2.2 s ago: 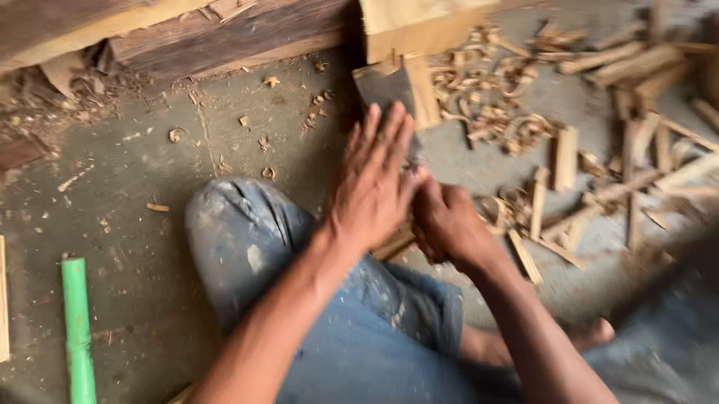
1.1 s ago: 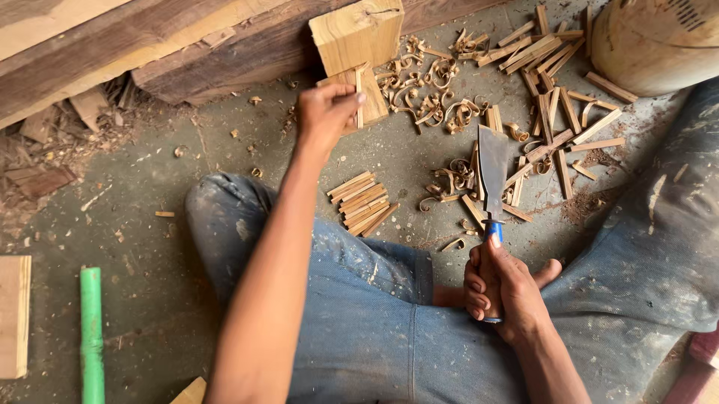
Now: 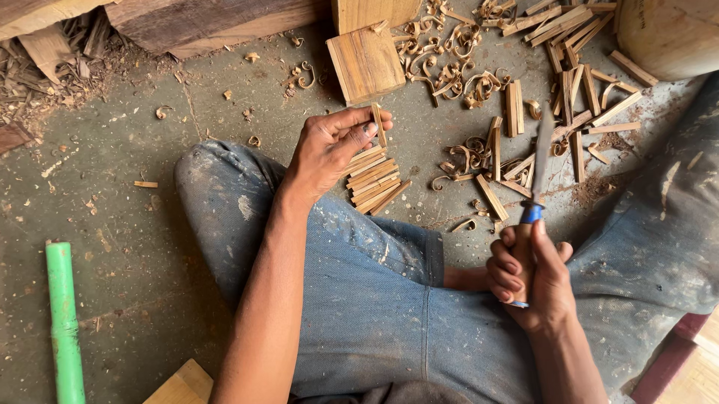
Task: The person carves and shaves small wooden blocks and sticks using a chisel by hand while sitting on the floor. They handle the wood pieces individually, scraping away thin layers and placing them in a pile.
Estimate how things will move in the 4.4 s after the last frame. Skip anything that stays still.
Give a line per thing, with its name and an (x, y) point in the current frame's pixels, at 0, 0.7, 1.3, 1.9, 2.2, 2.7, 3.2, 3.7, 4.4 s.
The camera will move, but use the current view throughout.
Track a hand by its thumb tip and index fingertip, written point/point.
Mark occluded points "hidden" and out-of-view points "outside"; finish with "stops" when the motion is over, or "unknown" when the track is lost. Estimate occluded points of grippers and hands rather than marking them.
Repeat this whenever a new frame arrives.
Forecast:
wide chisel with wooden handle and blue collar: (535, 200) (540, 202) (421, 198) (399, 168) (392, 151) (390, 115) (705, 275) (673, 324) (688, 329)
thin wooden stick: (380, 126) (363, 92) (359, 63) (362, 55) (362, 55) (370, 73) (379, 92) (389, 112) (380, 155)
left hand: (372, 128)/(384, 117) (364, 93)/(358, 91) (354, 70)/(343, 75) (366, 86)/(357, 82) (406, 172)/(384, 116) (387, 118)/(376, 82) (361, 44)/(352, 44) (386, 126)/(387, 110) (383, 143)/(389, 130)
right hand: (545, 224)/(509, 241) (539, 229)/(510, 244) (428, 221)/(415, 237) (406, 183)/(399, 215) (402, 165)/(393, 201) (403, 135)/(395, 167) (700, 285)/(661, 284) (693, 287)/(668, 304) (697, 287)/(683, 299)

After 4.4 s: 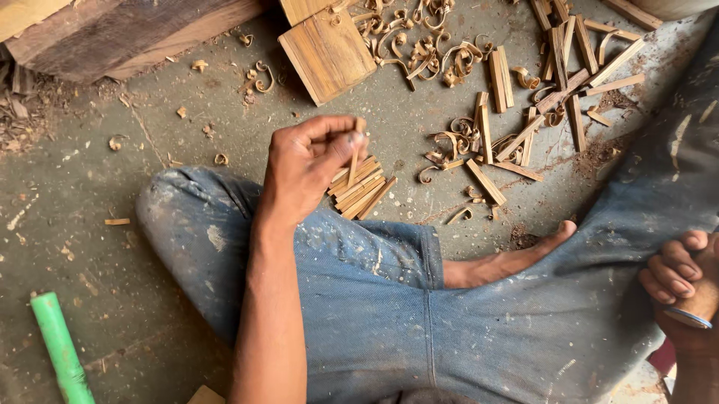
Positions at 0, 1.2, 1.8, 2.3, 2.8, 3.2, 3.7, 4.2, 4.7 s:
wide chisel with wooden handle and blue collar: (705, 286) outside outside outside (707, 226) (711, 213) outside (716, 252) (711, 264)
thin wooden stick: hidden hidden hidden (607, 59) (378, 58) (306, 27) (317, 41) (290, 46) (328, 76)
left hand: (357, 138)/(363, 122) (369, 145)/(364, 130) (533, 159)/(534, 119) (593, 80)/(580, 78) (365, 73)/(366, 63) (308, 41)/(305, 47) (314, 60)/(312, 60) (327, 90)/(318, 80) (325, 91)/(315, 76)
right hand: (713, 241)/(699, 255) outside outside/(693, 283) outside/(701, 293) (687, 251)/(669, 265) (690, 242)/(680, 256) (711, 240)/(703, 248) (707, 225)/(706, 245) (710, 247)/(707, 254)

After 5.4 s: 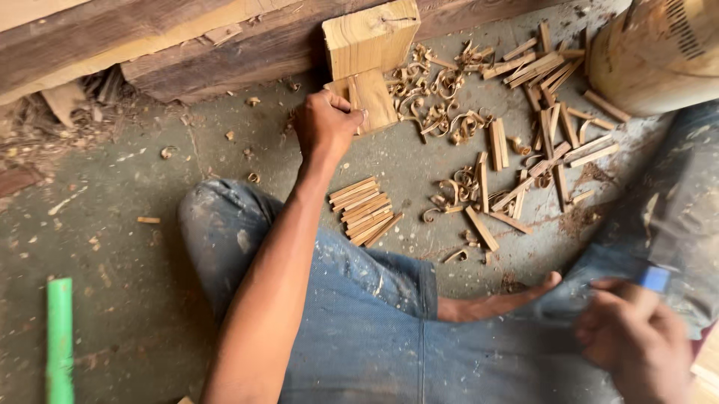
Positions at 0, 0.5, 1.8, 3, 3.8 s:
wide chisel with wooden handle and blue collar: (658, 264) (462, 199) (402, 211) (399, 213) (422, 211)
left hand: (360, 113)/(347, 113) (365, 111)/(364, 115) (368, 111)/(360, 117) (412, 243)/(379, 183) (432, 241)/(402, 181)
right hand: (605, 294)/(596, 286) (451, 246)/(439, 236) (405, 241)/(399, 246) (410, 239)/(405, 275) (434, 231)/(423, 266)

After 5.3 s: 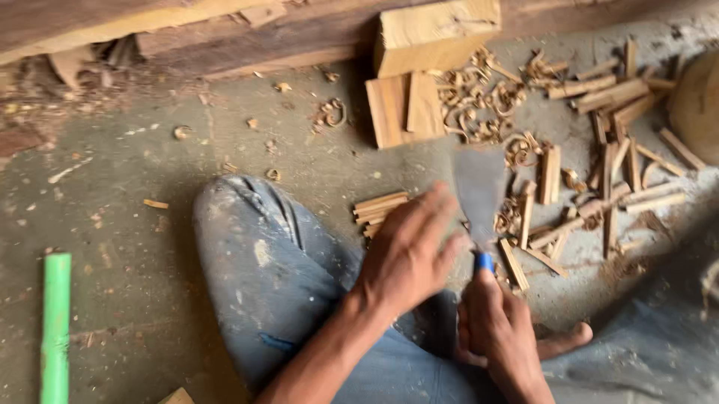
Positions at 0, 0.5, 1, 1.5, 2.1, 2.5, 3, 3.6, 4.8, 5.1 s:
wide chisel with wooden handle and blue collar: (483, 247) (512, 262) (486, 258) (431, 236) (424, 232) (420, 169) (470, 254) (435, 226) (436, 222) (433, 218)
left hand: (458, 232)/(444, 187) (410, 106)/(400, 97) (399, 103)/(393, 106) (418, 212)/(404, 167) (429, 274)/(415, 198) (429, 202)/(418, 129) (476, 300)/(460, 222) (443, 268)/(421, 193) (449, 259)/(421, 188) (443, 250)/(419, 179)
right hand: (489, 272)/(467, 307) (516, 291)/(482, 311) (490, 286)/(467, 315) (441, 261)/(425, 294) (431, 253)/(423, 293) (426, 183)/(414, 222) (479, 274)/(456, 311) (445, 245)/(439, 292) (445, 242)/(438, 286) (439, 237)/(433, 281)

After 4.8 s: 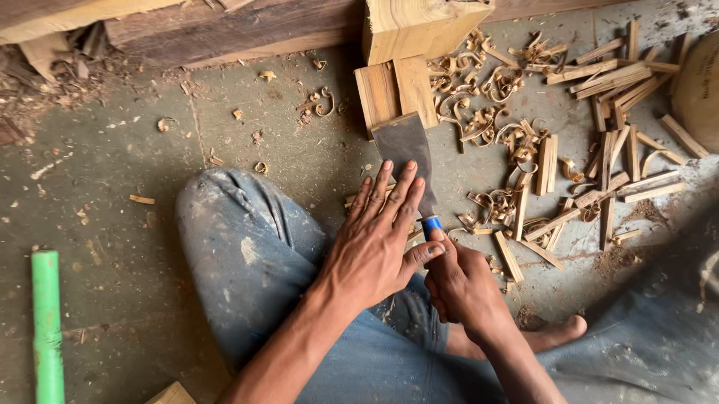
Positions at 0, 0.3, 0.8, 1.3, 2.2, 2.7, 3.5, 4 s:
wide chisel with wooden handle and blue collar: (429, 212) (426, 208) (444, 181) (505, 240) (495, 240) (495, 242) (472, 247) (470, 248)
thin wooden stick: (400, 89) (400, 89) (400, 89) (400, 73) (418, 121) (385, 103) (389, 85) (386, 92)
left hand: (442, 250)/(413, 178) (436, 242)/(411, 168) (407, 153)/(393, 119) (404, 83)/(397, 70) (426, 124)/(427, 114) (392, 105)/(381, 103) (394, 95)/(384, 91) (387, 92)/(377, 93)
right hand: (438, 233)/(432, 277) (432, 227)/(426, 272) (452, 199)/(445, 247) (511, 264)/(476, 285) (499, 262)/(469, 283) (500, 265)/(472, 288) (476, 274)/(455, 298) (475, 274)/(455, 298)

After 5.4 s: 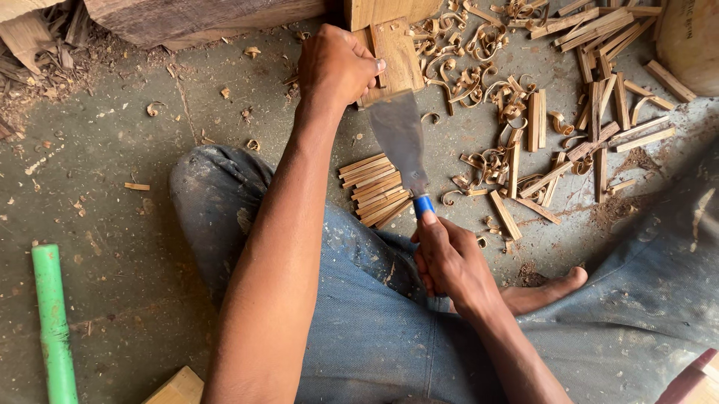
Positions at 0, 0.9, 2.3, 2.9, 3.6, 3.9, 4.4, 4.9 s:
wide chisel with wooden handle and blue collar: (419, 191) (412, 186) (403, 152) (420, 183) (396, 123) (528, 188) (538, 199) (464, 202)
thin wooden stick: (379, 56) (380, 56) hidden (380, 55) (380, 55) (380, 55) (367, 75) (378, 60)
left hand: (381, 62)/(373, 72) (381, 62)/(373, 72) (394, 191)/(393, 127) (423, 218)/(411, 151) (390, 150)/(387, 88) (355, 82)/(367, 56) (367, 74)/(361, 75) (357, 52)/(350, 63)
right hand: (429, 213)/(417, 247) (420, 206)/(413, 245) (413, 176)/(413, 223) (430, 198)/(424, 241) (409, 140)/(409, 191) (538, 206)/(507, 238) (547, 220)/(505, 244) (472, 225)/(455, 257)

